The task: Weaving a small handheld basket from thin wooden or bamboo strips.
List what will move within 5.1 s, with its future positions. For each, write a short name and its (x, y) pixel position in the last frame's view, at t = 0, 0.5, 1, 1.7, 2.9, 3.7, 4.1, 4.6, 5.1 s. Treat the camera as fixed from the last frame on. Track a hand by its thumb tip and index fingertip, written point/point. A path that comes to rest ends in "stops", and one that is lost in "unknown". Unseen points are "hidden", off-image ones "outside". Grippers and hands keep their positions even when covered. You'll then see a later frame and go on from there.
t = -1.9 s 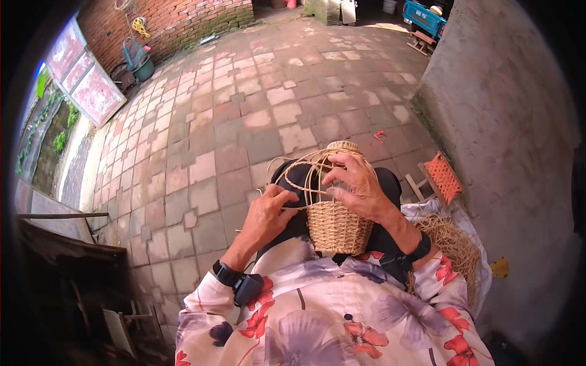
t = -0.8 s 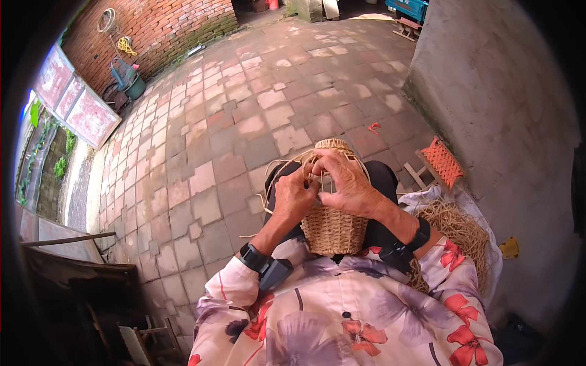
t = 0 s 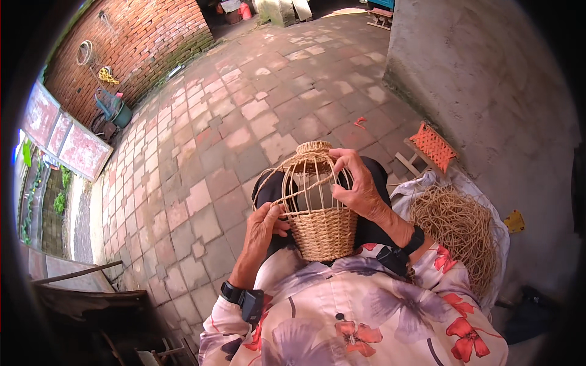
thin weaving strand: (298, 193) (305, 196) (277, 174) (284, 170) (250, 202) (294, 215) (297, 206) (286, 198) (269, 184)
left hand: (275, 206)/(284, 212) (292, 205)/(298, 214) (302, 198)/(302, 191) (297, 189)/(296, 189) (296, 177)/(296, 169) (281, 214)/(281, 210) (288, 205)/(284, 199) (284, 202)/(288, 203) (303, 201)/(297, 191)
right hand: (338, 186)/(340, 169) (348, 211)/(337, 201) (314, 209)/(315, 166) (312, 206)/(317, 163) (311, 208)/(316, 166) (317, 205)/(317, 167) (315, 207)/(313, 203) (315, 199)/(315, 195) (323, 193)/(316, 187)

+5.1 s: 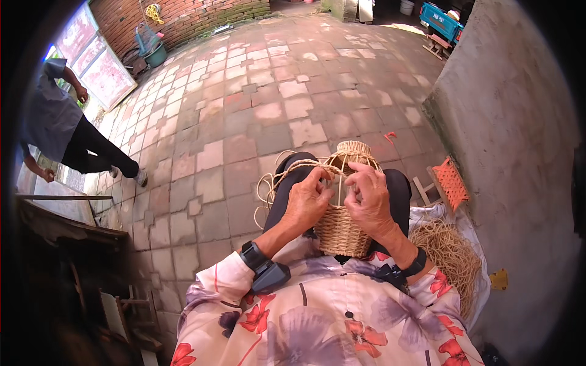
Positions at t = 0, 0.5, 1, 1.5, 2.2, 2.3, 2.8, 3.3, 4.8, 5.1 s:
thin weaving strand: (302, 164) (298, 194) (310, 164) (318, 185) (304, 162) (309, 163) (443, 191) (336, 184) (262, 180) (357, 176)
left hand: (330, 191)/(328, 179) (279, 188)/(275, 188) (323, 186)/(324, 180) (299, 193)/(298, 185) (342, 184)/(337, 175) (341, 188)/(342, 181) (344, 191)/(345, 186) (303, 178)/(305, 171) (198, 179)/(197, 176) (318, 184)/(321, 179)
right hand: (353, 190)/(351, 181) (365, 192)/(363, 184) (366, 191)/(366, 183) (383, 197)/(384, 186) (338, 158)/(328, 144) (342, 156)/(334, 146) (522, 188)/(518, 198) (367, 203)/(365, 197) (362, 205)/(363, 199) (362, 207)/(362, 199)

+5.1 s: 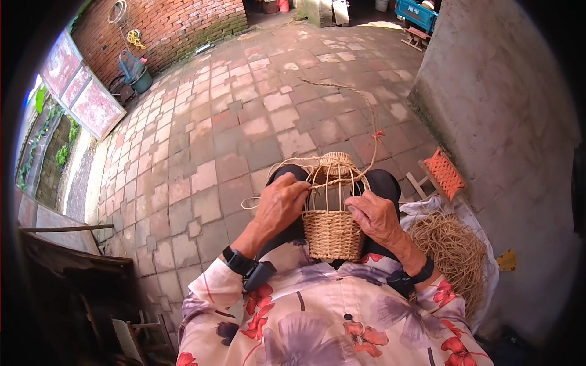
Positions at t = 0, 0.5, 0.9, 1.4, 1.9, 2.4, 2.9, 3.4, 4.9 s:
thin weaving strand: (343, 180) (196, 221) (216, 186) (285, 157) (321, 201) (325, 176) (319, 202) (250, 210) (283, 212)
left hand: (306, 193)/(308, 188) (143, 261)/(142, 266) (240, 202)/(242, 204) (318, 190)/(320, 176) (299, 191)/(300, 189) (311, 192)/(314, 189) (290, 191)/(294, 182) (171, 197)/(168, 185) (281, 218)/(287, 224)
right hand: (351, 210)/(350, 203) (365, 197)/(359, 189) (339, 187)/(338, 181) (359, 192)/(356, 189) (369, 193)/(368, 191) (368, 186)/(371, 176) (350, 191)/(361, 159) (355, 190)/(366, 160) (360, 191)/(367, 166)

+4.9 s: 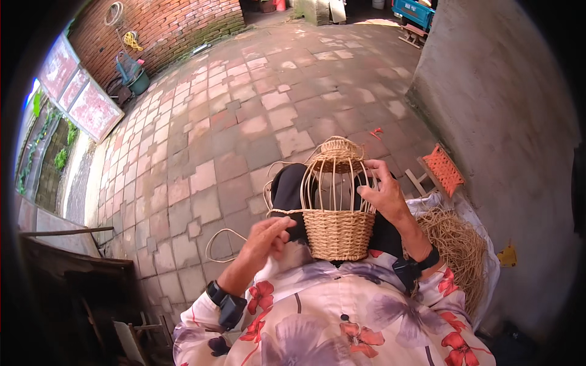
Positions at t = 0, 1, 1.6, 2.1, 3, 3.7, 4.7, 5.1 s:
thin weaving strand: (284, 211) (312, 207) (282, 181) (309, 169) (298, 161) (262, 202) (305, 179) (231, 194)
left hand: (282, 217)/(288, 223) (295, 192)/(292, 198) (316, 188)/(320, 181) (309, 195)/(312, 181) (317, 185)/(319, 177) (230, 220)/(223, 208) (281, 191)/(284, 186) (186, 217)/(183, 220)
right hand: (361, 189)/(367, 164) (364, 193)/(368, 170) (369, 187)/(378, 166) (351, 189)/(351, 167) (362, 192)/(366, 175) (366, 189)/(372, 175) (327, 185)/(327, 163) (352, 186)/(353, 165)

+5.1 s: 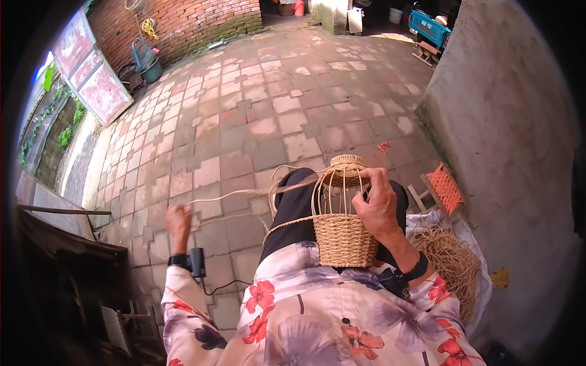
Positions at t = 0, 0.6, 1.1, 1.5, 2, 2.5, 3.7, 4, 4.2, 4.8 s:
thin weaving strand: (233, 193) (294, 149) (325, 199) (329, 182) (347, 183) (234, 213) (301, 204) (306, 174) (303, 165) (309, 186)
left hand: (187, 212)/(183, 215) (320, 195)/(319, 190) (307, 187)/(307, 181) (316, 193)/(316, 186) (322, 201)/(334, 189) (153, 203)/(156, 196) (291, 201)/(298, 207) (318, 188)/(316, 187) (324, 190)/(321, 175) (292, 189)/(296, 178)
right hand: (358, 196)/(361, 175) (359, 202)/(363, 184) (372, 203)/(376, 190) (372, 202)/(377, 191) (362, 196)/(376, 175) (366, 195)/(377, 176) (371, 198)/(376, 180) (372, 197)/(377, 180) (372, 196)/(375, 180) (359, 191)/(363, 172)

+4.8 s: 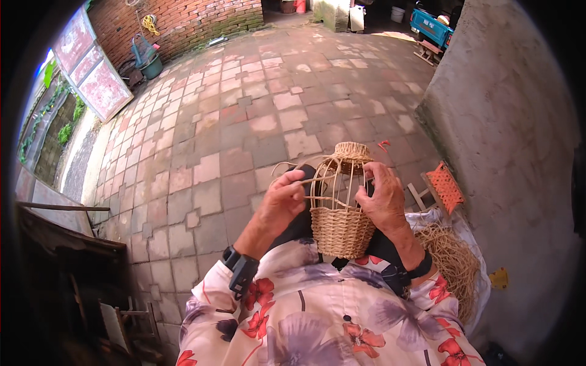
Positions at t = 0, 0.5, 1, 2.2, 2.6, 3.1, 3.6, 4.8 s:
thin weaving strand: (313, 181) (247, 215) (307, 175) (314, 196) (323, 158) (285, 167) (309, 195) (291, 208)
left hand: (296, 184)/(300, 173) (175, 210)/(171, 204) (287, 189)/(283, 188) (295, 182)/(299, 184) (336, 175)/(339, 179) (346, 178)/(346, 174) (284, 206)/(293, 199) (270, 192)/(271, 195)
right hand: (362, 188)/(367, 169) (371, 188)/(373, 172) (373, 184)/(376, 168) (383, 191)/(383, 179) (375, 192)/(371, 181) (370, 193)/(366, 185) (374, 190)/(377, 177) (360, 187)/(361, 172)

